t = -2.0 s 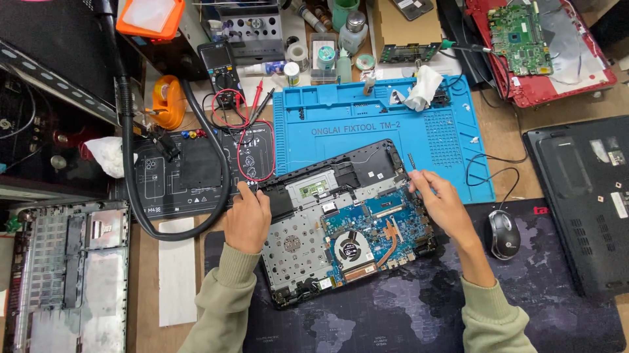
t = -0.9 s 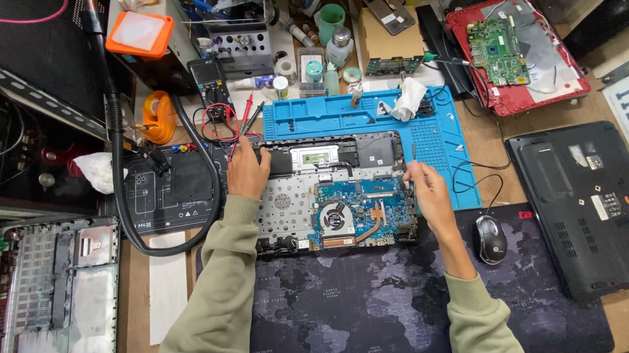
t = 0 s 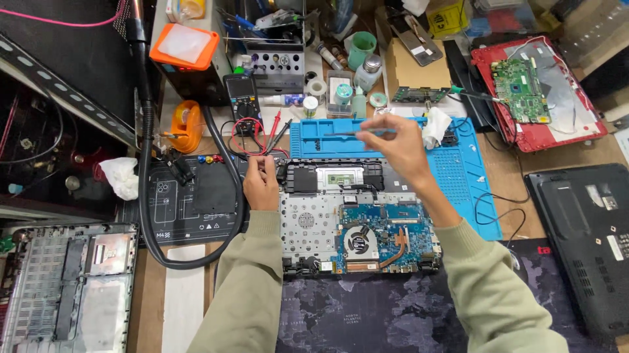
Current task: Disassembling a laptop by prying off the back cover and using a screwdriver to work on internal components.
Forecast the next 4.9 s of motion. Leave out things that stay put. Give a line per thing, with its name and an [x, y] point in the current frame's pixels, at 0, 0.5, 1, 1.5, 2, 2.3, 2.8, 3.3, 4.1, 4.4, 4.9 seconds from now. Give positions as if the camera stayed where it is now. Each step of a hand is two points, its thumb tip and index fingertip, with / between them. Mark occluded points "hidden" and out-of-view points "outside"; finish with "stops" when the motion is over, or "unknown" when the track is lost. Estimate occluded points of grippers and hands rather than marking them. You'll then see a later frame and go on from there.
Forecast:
slim silver screwdriver: [368, 131] [301, 56] hidden hidden hidden hidden hidden hidden hidden hidden hidden
thin black pry tool: hidden hidden hidden [255, 60] [291, 136] [319, 154] [383, 179] [395, 188] [386, 227] [388, 230] [382, 237]
left hand: [269, 158]/[269, 165] [267, 158]/[269, 166] [268, 157]/[268, 164] [267, 157]/[269, 163] [279, 160]/[269, 152] [292, 168]/[290, 167] [370, 211]/[362, 206] [338, 203]/[338, 201] stops
right hand: [356, 137]/[359, 125] [305, 54]/[302, 47] [280, 77]/[290, 35] [254, 59]/[259, 62] [304, 122]/[307, 120] [340, 141]/[340, 142] [389, 165]/[389, 158] [380, 202]/[377, 190] [372, 216]/[370, 213] [373, 215]/[373, 215] [368, 223]/[370, 224]

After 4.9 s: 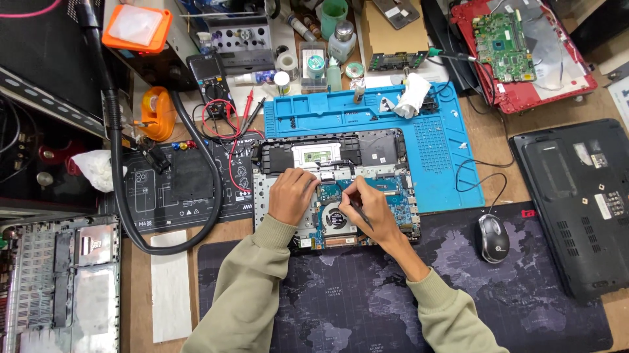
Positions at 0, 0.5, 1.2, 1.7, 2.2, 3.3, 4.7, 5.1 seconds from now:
thin black pry tool: [358, 211] [358, 210] [357, 208] [357, 210] [356, 210] [367, 201] [354, 147] [353, 147]
left hand: [318, 179]/[314, 181] [318, 179]/[314, 182] [318, 179]/[313, 183] [319, 180]/[313, 182] [319, 180]/[314, 182] [317, 179]/[315, 181] [350, 185]/[342, 175] [349, 185]/[342, 175]
right hand: [343, 198]/[345, 199] [342, 198]/[344, 201] [343, 198]/[345, 199] [342, 199]/[344, 199] [342, 198]/[344, 200] [343, 191]/[344, 193] [353, 143]/[350, 124] [350, 141]/[351, 125]

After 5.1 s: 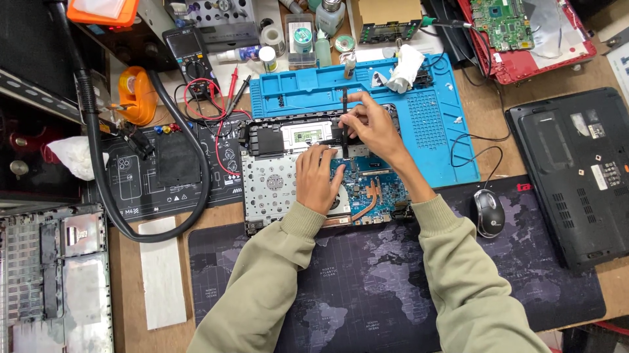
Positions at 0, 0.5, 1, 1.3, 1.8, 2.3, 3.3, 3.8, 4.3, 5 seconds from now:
thin black pry tool: [345, 124] [352, 129] [363, 138] [324, 145] [306, 148] [300, 152] stops
left hand: [343, 164]/[335, 154] [340, 162]/[335, 155] [292, 167]/[297, 163] [313, 205]/[312, 193] [315, 206]/[313, 191] [314, 205]/[313, 191] [313, 206]/[314, 193] [316, 211]/[315, 192] stops
right hand: [342, 117]/[342, 100] [350, 118]/[362, 92] [362, 141]/[355, 130] [321, 159]/[310, 158] [305, 163]/[300, 160] [302, 166]/[296, 164] [303, 165]/[300, 168] stops

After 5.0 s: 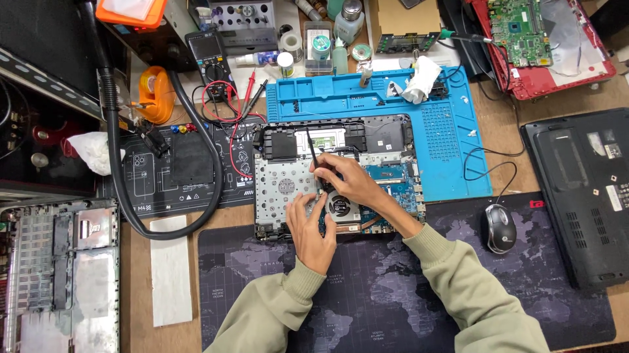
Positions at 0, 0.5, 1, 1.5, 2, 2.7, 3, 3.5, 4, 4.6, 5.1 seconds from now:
thin black pry tool: [313, 157] [313, 157] [313, 158] [313, 158] [325, 150] [427, 204] [451, 222] [427, 223] [423, 223] [418, 224] [446, 202]
left hand: [327, 215]/[326, 195] [325, 216]/[326, 196] [324, 216]/[326, 197] [328, 214]/[328, 196] [327, 214]/[326, 193] [374, 206]/[381, 195] [401, 224]/[407, 215] [399, 231]/[408, 219] [399, 230]/[406, 219] stops
right hand: [316, 170]/[314, 174] [315, 170]/[314, 173] [315, 171]/[315, 174] [314, 170]/[313, 173] [323, 161]/[316, 156] [426, 215]/[425, 213] [452, 228]/[446, 215] [442, 232]/[428, 228] [418, 226]/[420, 233] [430, 248]/[420, 225] [449, 219]/[443, 207]

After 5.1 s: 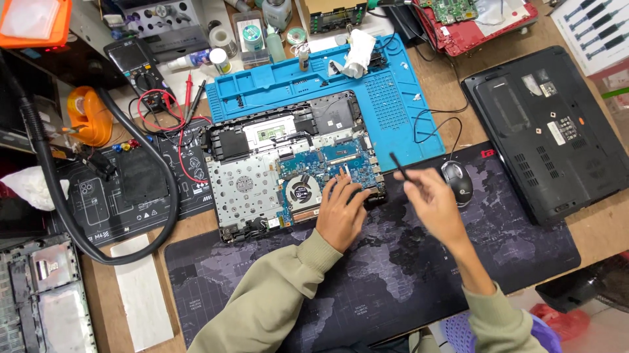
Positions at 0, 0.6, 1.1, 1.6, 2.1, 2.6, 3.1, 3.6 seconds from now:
thin black pry tool: [401, 170] [395, 123] [400, 122] stops
left hand: [360, 203]/[369, 193] [349, 131]/[346, 130] [356, 130]/[344, 132] stops
right hand: [406, 186]/[399, 176] [387, 124]/[397, 120] [392, 122]/[399, 121] [390, 124]/[397, 123] stops

